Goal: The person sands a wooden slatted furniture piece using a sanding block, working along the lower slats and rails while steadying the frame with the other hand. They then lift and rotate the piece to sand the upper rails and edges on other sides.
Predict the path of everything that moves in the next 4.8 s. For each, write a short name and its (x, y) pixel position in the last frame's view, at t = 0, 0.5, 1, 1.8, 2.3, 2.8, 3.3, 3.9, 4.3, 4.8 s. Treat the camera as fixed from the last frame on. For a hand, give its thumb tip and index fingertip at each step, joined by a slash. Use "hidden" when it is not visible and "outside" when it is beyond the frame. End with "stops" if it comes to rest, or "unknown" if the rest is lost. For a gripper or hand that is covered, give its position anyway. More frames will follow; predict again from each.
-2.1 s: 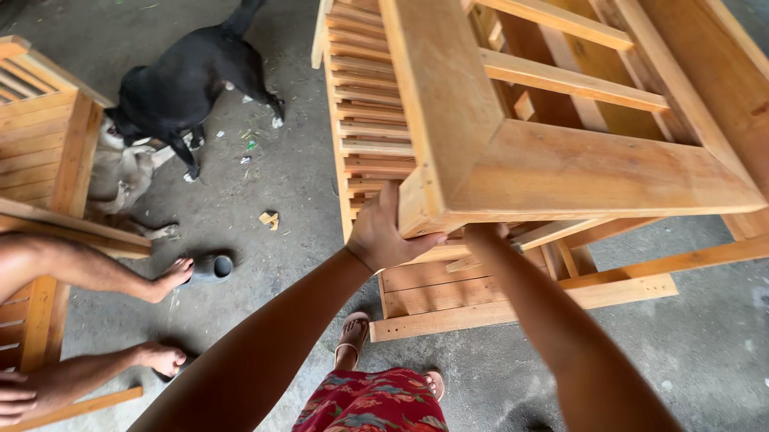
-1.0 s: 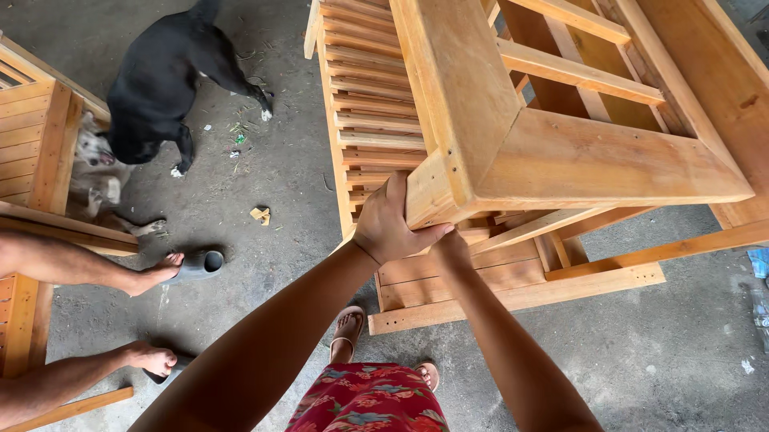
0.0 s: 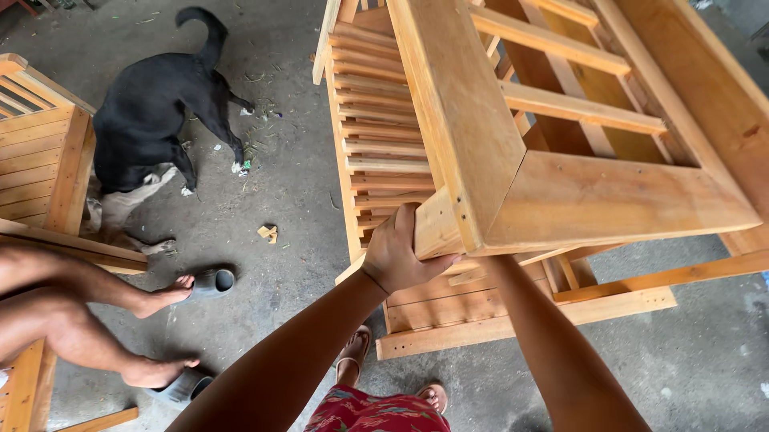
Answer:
wooden slatted table: (511, 126) (510, 125) (513, 129) (506, 122) (508, 118) (504, 121) (504, 95) (499, 115) (505, 107) (506, 112)
left hand: (457, 259)/(420, 220) (454, 257)/(417, 220) (451, 256)/(416, 217) (451, 255)/(414, 216) (449, 254)/(414, 217) (447, 255)/(412, 218) (454, 255)/(419, 214) (445, 245)/(412, 208) (444, 247)/(413, 204) (446, 252)/(411, 211)
right hand: (465, 218)/(465, 214) (450, 222)/(451, 214) (469, 218)/(472, 209) (438, 266)/(440, 247) (435, 269)/(440, 246) (452, 268)/(466, 242) (456, 259)/(467, 234) (439, 259)/(451, 230) (442, 262)/(460, 234) (430, 248)/(436, 232)

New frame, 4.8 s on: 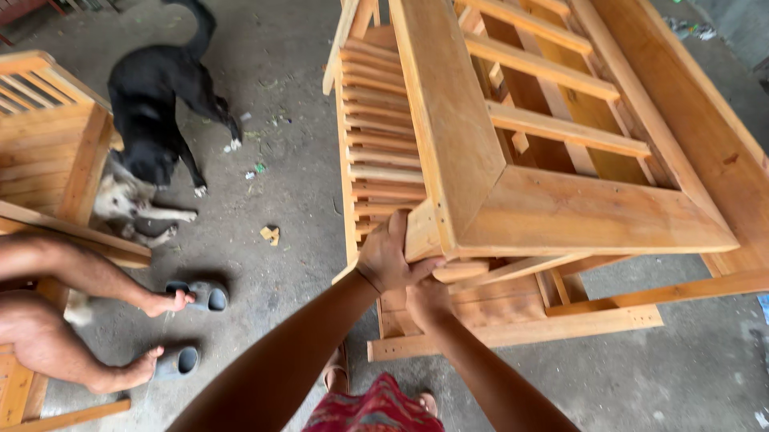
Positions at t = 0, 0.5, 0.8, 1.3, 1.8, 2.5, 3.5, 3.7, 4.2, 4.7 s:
right hand: (428, 258)/(434, 243) (442, 260)/(447, 242) (412, 265)/(412, 251) (383, 271)/(376, 257) (451, 241)/(449, 222) (438, 273)/(439, 244) (424, 280)/(433, 252) (431, 278)/(452, 246) (413, 286)/(425, 252) (394, 311)/(402, 268)

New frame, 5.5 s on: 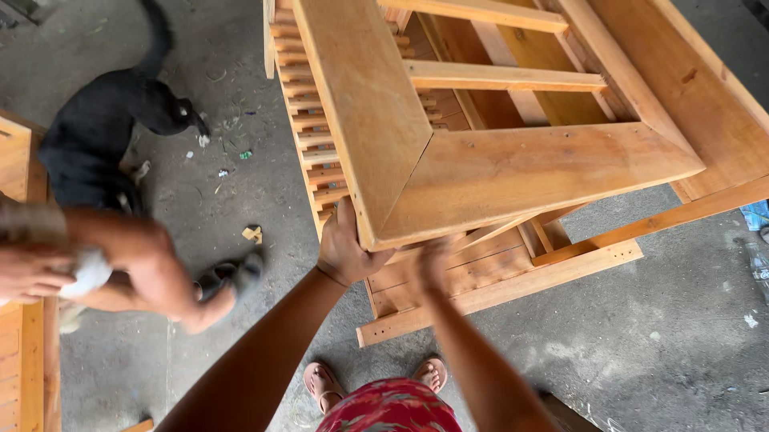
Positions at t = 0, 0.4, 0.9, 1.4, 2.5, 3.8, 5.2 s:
wooden slatted table: (451, 102) (449, 101) (456, 91) (451, 96) (449, 97) (442, 75) (441, 76)
left hand: (400, 241)/(369, 199) (398, 241)/(368, 195) (406, 236)/(373, 201) (403, 239)/(368, 195) (403, 237)/(365, 196) (398, 234)/(362, 190) (364, 90)/outside
right hand: (416, 243)/(430, 221) (429, 247)/(439, 223) (420, 256)/(416, 232) (408, 268)/(400, 241) (416, 237)/(407, 215) (541, 220)/(532, 198) (672, 208)/(669, 172)

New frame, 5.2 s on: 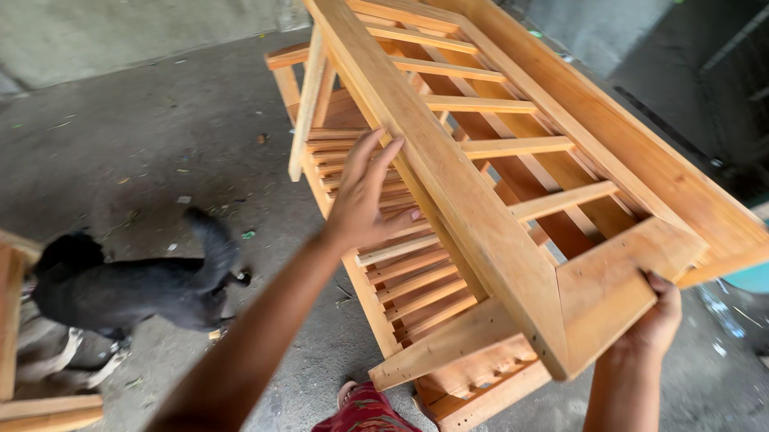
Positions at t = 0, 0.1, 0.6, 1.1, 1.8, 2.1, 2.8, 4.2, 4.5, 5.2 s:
wooden slatted table: (469, 192) (468, 187) (470, 194) (462, 201) (469, 183) (456, 169) (466, 173) (354, 30) (342, 16) outside
folded gray sandpaper: hidden hidden (512, 387) (489, 306) (472, 331) (447, 318) (423, 354) (349, 75) (370, 101) (337, 44)
left hand: (415, 208)/(385, 140) (427, 196)/(418, 122) (442, 139)/(459, 118) (493, 163)/(506, 147) (476, 177)/(483, 173) (453, 172)/(483, 169) (393, 157)/(456, 146) outside outside outside
right hand: (655, 280)/(641, 251) (659, 270)/(644, 241) (512, 385)/(509, 356) (573, 289)/(510, 257) (555, 322)/(541, 310) (532, 326)/(512, 314) (510, 394)/(487, 377) (377, 39)/(395, 41) (392, 83)/(410, 90) (347, 5)/(401, 6)

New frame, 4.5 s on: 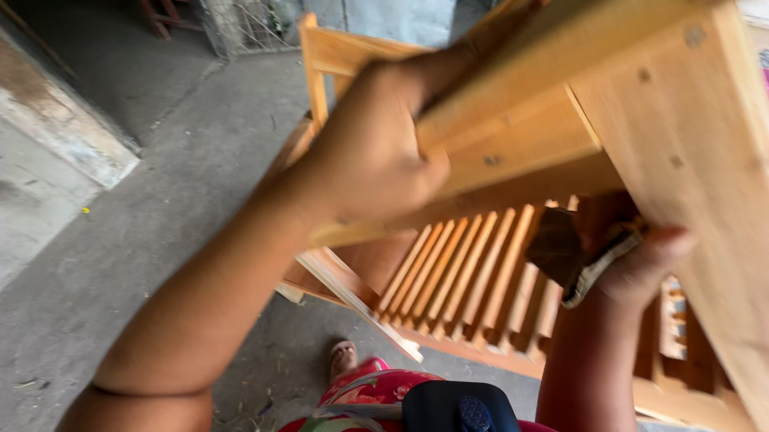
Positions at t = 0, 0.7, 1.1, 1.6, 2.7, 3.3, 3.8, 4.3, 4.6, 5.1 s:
wooden slatted table: (529, 192) (366, 102) (390, 114) (395, 124) (424, 140) (370, 114) (421, 139) (417, 142) stops
folded gray sandpaper: (571, 252) (439, 210) (401, 209) (391, 220) (413, 242) (500, 147) (537, 159) (533, 161) (652, 184) (624, 174)
left hand: (434, 132)/(513, 43) (264, 166)/(268, 75) (266, 178)/(275, 143) (276, 196)/(275, 187) (310, 222)/(312, 208) (280, 139)/(265, 82) (430, 153)/(418, 97) (411, 117)/(408, 108) (446, 117)/(438, 111) (516, 195)/(502, 122)
right hand: (678, 232)/(615, 210) (454, 163)/(487, 120) (402, 164)/(422, 134) (389, 186)/(402, 162) (405, 215)/(408, 198) (528, 116)/(538, 128) (486, 191)/(484, 154) (522, 188)/(514, 150) (608, 169)/(598, 149) (593, 183)/(591, 154)

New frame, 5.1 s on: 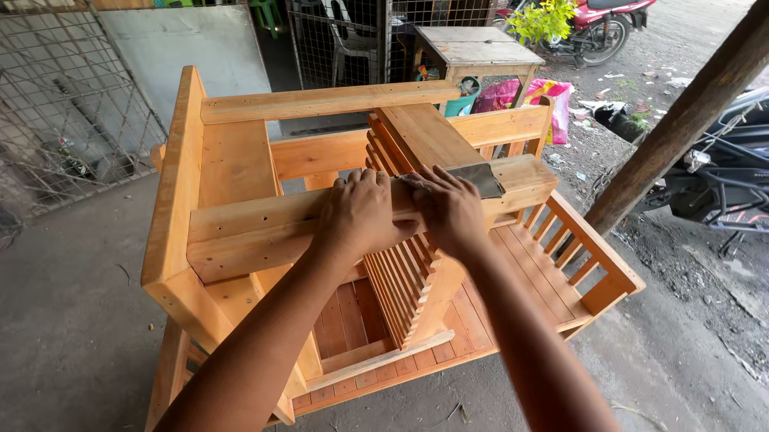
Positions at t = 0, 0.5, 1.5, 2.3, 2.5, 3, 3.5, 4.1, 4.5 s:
folded gray sandpaper: (469, 182) (456, 171) (493, 165) (430, 195) (452, 189) (340, 209) (296, 226) (230, 236) (143, 249)
left hand: (417, 228)/(377, 180) (416, 226)/(374, 182) (377, 224)/(335, 169) (442, 238)/(447, 176) (450, 214)/(458, 189) (391, 209)/(385, 192) (337, 218)/(330, 207) (286, 220)/(284, 220) (220, 231)/(223, 235)
right hand: (454, 197)/(442, 178) (431, 187)/(416, 172) (462, 167)/(447, 168) (435, 215)/(429, 217) (472, 191)/(465, 177) (459, 223)/(433, 164) (434, 236)/(417, 175) (419, 244)/(380, 192) (416, 246)/(365, 196)

